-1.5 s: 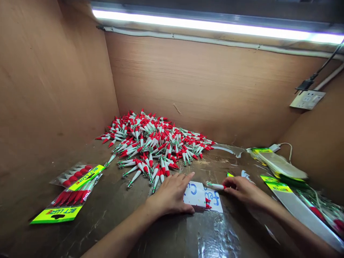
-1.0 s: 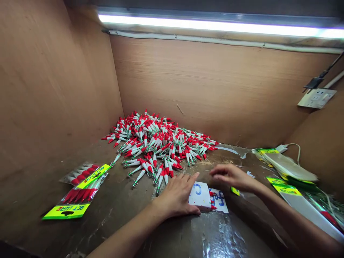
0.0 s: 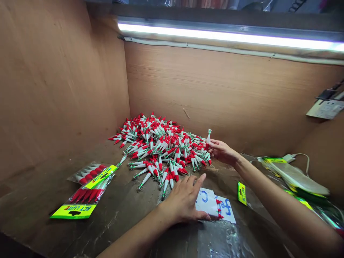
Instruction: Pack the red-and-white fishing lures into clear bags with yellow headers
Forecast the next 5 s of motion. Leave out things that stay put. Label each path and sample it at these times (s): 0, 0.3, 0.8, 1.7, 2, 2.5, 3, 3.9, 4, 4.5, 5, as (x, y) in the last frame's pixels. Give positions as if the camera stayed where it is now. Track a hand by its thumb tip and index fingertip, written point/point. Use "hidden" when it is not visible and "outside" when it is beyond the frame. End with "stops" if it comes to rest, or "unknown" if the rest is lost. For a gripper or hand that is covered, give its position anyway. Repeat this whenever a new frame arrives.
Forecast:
white cardboard sleeve with blue lettering: (213, 205) (214, 204) (209, 201) (212, 204) (213, 205) (217, 205) (219, 207) stops
clear bag with yellow header: (252, 196) (252, 196) (252, 196) (252, 196) (252, 196) (252, 196) (252, 196) (244, 185) (226, 203) (212, 209) (199, 206)
red-and-white fishing lure: (209, 140) (229, 191) (216, 196) hidden hidden hidden hidden hidden hidden hidden hidden
red-and-white fishing lure: hidden hidden hidden (195, 135) (205, 129) (243, 198) (228, 201) hidden hidden hidden hidden
left hand: (212, 223)/(206, 175) (205, 224)/(205, 181) (205, 225)/(205, 180) (209, 223)/(205, 181) (209, 225)/(206, 181) (208, 223)/(214, 183) (213, 225)/(220, 189) (214, 185)/(210, 174) (208, 178)/(209, 177) (218, 203)/(212, 211) (207, 181)/(203, 186)
right hand: (208, 143)/(205, 144) (235, 196)/(234, 195) (216, 197)/(213, 197) (194, 135)/(194, 134) (202, 129)/(201, 132) (249, 200)/(244, 200) (231, 200)/(227, 200) (246, 198)/(233, 189) (233, 233)/(218, 222) (243, 201)/(238, 184) (255, 187)/(243, 184)

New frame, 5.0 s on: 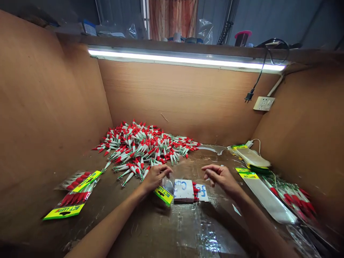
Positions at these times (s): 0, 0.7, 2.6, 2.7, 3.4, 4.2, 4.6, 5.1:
white cardboard sleeve with blue lettering: (189, 191) (189, 191) (189, 191) (189, 191) (206, 193) (199, 208) (202, 207) (205, 207)
clear bag with yellow header: (167, 189) (174, 233) (168, 212) (162, 209) (166, 200) (161, 210) (162, 204) (163, 202)
bunch of red-and-white fishing lures: (195, 192) (195, 192) (195, 192) (195, 192) (203, 190) (198, 213) (194, 211) (197, 211)
left hand: (173, 170)/(173, 175) (193, 214)/(190, 221) (168, 195)/(169, 204) (163, 189)/(164, 198) (170, 183)/(170, 193) (175, 196)/(174, 195) (188, 220)/(187, 198) (189, 224)/(188, 197)
right hand: (207, 169)/(202, 169) outside outside/(238, 248) (216, 227)/(210, 210) (207, 208)/(207, 197) (209, 215)/(199, 191) (208, 220)/(200, 187) (212, 218)/(203, 188)

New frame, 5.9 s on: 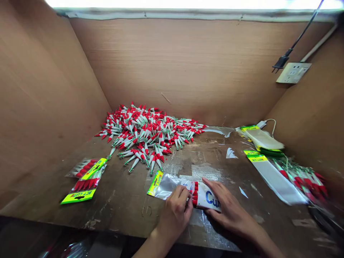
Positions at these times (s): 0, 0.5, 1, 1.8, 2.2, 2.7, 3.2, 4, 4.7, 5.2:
white cardboard sleeve with blue lettering: (205, 196) (199, 196) (205, 191) (184, 157) (208, 137) (227, 133) stops
clear bag with yellow header: (170, 188) (171, 192) (174, 181) (180, 178) (184, 185) (185, 180) (193, 169) (194, 175) (193, 185) (190, 182)
bunch of red-and-white fishing lures: (195, 194) (191, 188) (188, 187) (180, 184) (184, 185) (185, 180) (194, 167) (195, 171) (194, 178) (191, 174)
left hand: (188, 199)/(192, 199) (199, 213)/(202, 199) (208, 208)/(209, 178) (186, 166)/(197, 149) (176, 156)/(190, 149) (175, 152)/(185, 145) (193, 165)/(191, 164) (197, 171)/(196, 166) (200, 180)/(197, 177) (198, 177)/(196, 175)
right hand: (212, 208)/(204, 180) (207, 211)/(199, 185) (203, 203)/(203, 175) (201, 157)/(202, 136) (212, 133)/(212, 131) (188, 179)/(191, 183) (196, 167)/(195, 167) (205, 158)/(205, 149) (202, 161)/(202, 164) (200, 163)/(200, 165)

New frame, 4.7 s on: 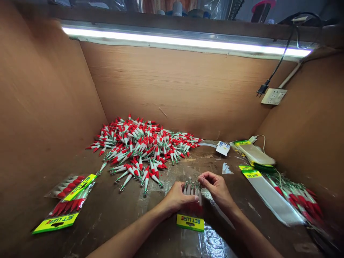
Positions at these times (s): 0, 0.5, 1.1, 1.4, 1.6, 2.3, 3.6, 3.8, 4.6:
clear bag with yellow header: (191, 206) (187, 202) (191, 200) (190, 197) (189, 197) (191, 202) (193, 203) stops
bunch of red-and-white fishing lures: (192, 197) (189, 193) (190, 191) (191, 189) (190, 190) (192, 195) (194, 198) (196, 197) (193, 199)
left hand: (198, 199)/(194, 196) (196, 196)/(193, 194) (197, 196)/(196, 189) (196, 194)/(194, 190) (194, 194)/(193, 190) (198, 192)/(194, 193) (196, 189)/(192, 191) (195, 187)/(193, 190) (197, 195)/(192, 195)
right hand: (200, 178)/(200, 181) (198, 181)/(198, 182) (198, 191)/(194, 173) (199, 191)/(196, 172) (199, 184)/(195, 174) (200, 178)/(202, 183) (200, 177)/(199, 178) (201, 176)/(200, 177) (199, 180)/(197, 182)

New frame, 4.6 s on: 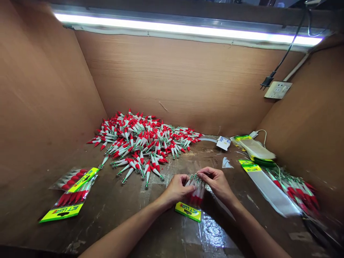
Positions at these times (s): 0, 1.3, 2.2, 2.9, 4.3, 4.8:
clear bag with yellow header: (192, 196) (192, 195) (191, 199) (185, 204) (186, 218) (193, 207)
bunch of red-and-white fishing lures: (193, 191) (194, 190) (191, 195) (185, 200) (188, 213) (193, 202)
left hand: (197, 187)/(192, 188) (197, 187)/(196, 179) (191, 173)/(195, 176) (189, 175)/(193, 172) (196, 185)/(197, 197) (195, 179)/(199, 177)
right hand: (199, 173)/(197, 175) (203, 168)/(199, 169) (198, 172)/(197, 165) (189, 171)/(186, 171) (198, 179)/(195, 179) (262, 172)/(254, 171)

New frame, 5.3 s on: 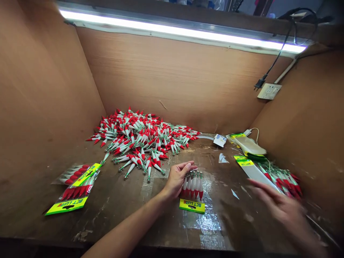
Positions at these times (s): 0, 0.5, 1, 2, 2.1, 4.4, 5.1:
white cardboard sleeve with blue lettering: (220, 140) (220, 140) (220, 140) (220, 140) (220, 140) (220, 140) (187, 182)
clear bag with yellow header: (193, 190) (187, 185) (191, 188) (191, 198) (191, 197) hidden (50, 174)
bunch of red-and-white fishing lures: (193, 186) (187, 183) (189, 187) (190, 194) (190, 193) hidden (47, 174)
left hand: (192, 163)/(194, 162) (190, 165)/(191, 168) (189, 170)/(188, 171) (190, 189)/(193, 176) (189, 189)/(193, 178) unknown

